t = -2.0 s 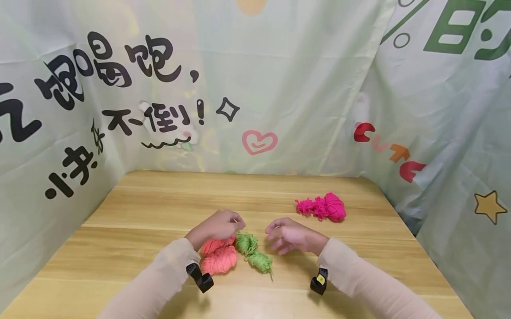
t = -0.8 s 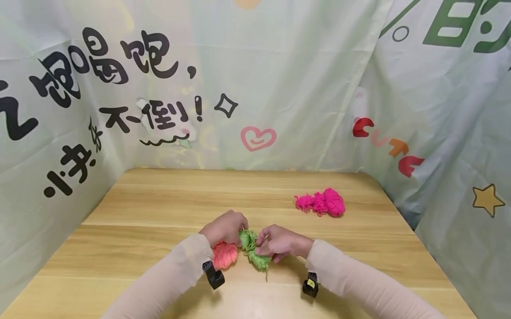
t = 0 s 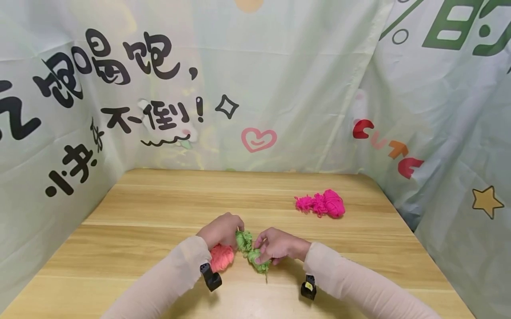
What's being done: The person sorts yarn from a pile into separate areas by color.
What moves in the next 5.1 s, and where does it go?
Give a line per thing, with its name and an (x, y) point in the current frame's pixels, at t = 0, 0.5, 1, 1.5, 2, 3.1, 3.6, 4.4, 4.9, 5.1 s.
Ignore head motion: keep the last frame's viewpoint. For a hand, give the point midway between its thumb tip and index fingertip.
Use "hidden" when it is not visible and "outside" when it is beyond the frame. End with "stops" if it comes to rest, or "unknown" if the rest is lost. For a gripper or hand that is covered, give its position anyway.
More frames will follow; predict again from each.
green yarn bundle: (258, 261) (260, 258) (263, 255) (265, 247) (265, 238) (264, 222) (265, 218) (266, 213) stops
right hand: (259, 258) (259, 257) (261, 253) (261, 244) (261, 235) (264, 218) (265, 214) (267, 208) stops

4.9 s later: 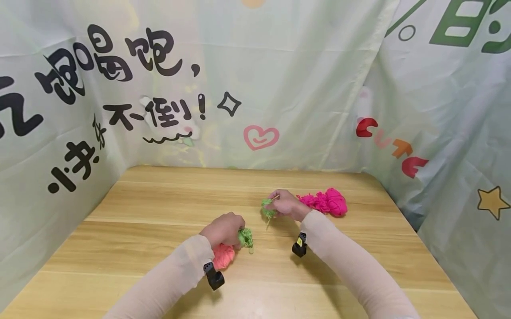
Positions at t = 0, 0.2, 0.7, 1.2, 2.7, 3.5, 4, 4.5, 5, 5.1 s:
green yarn bundle: (245, 237) (246, 235) (249, 227) (249, 216) (248, 201) (251, 193) (253, 194) (255, 196) stops
left hand: (243, 244) (245, 242) (251, 231) (252, 222) (252, 204) (256, 198) (258, 199) stops

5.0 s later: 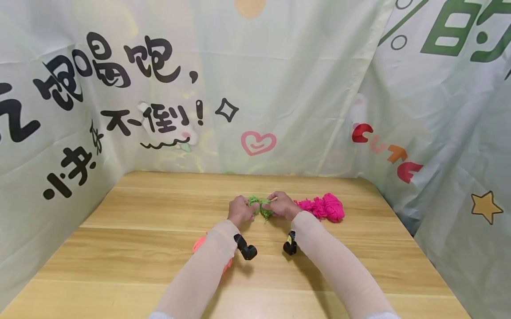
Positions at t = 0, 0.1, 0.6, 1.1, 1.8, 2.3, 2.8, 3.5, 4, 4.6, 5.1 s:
coral yarn skein: (199, 243) (199, 243) (199, 243) (199, 243) (199, 243) (199, 243) (199, 243) (212, 240) (213, 241) stops
coral yarn skein: (228, 265) (228, 265) (228, 265) (228, 265) (228, 265) (228, 265) (228, 265) (214, 262) (214, 262) (218, 264) (223, 260)
left hand: (257, 205) (258, 206) (259, 210) (245, 201) (236, 201) (221, 211) (216, 230) (214, 239) stops
right hand: (269, 204) (269, 204) (271, 203) (273, 197) (261, 211) (245, 241) (234, 258) (222, 256) (221, 257) (223, 255) (227, 254)

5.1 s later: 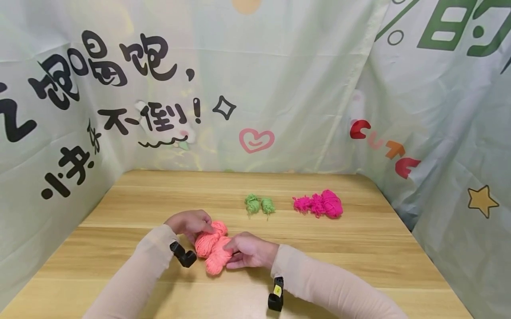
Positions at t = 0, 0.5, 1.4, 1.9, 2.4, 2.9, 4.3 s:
coral yarn skein: (210, 238) (209, 235) (206, 227) (202, 224) (198, 219) (193, 214) (171, 209)
left hand: (216, 235) (214, 231) (210, 222) (205, 217) (200, 214) (194, 209) (172, 205)

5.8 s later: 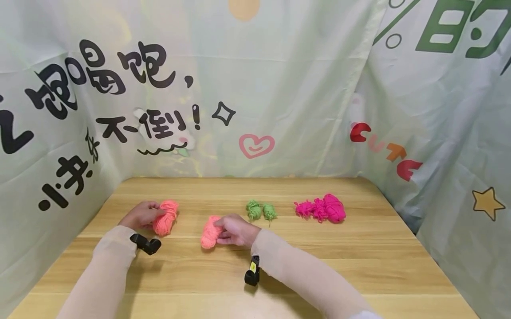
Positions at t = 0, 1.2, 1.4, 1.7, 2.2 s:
coral yarn skein: (212, 232) (197, 226) (196, 224) (188, 223) (183, 220)
right hand: (216, 226) (203, 219) (201, 218) (194, 217) (192, 215)

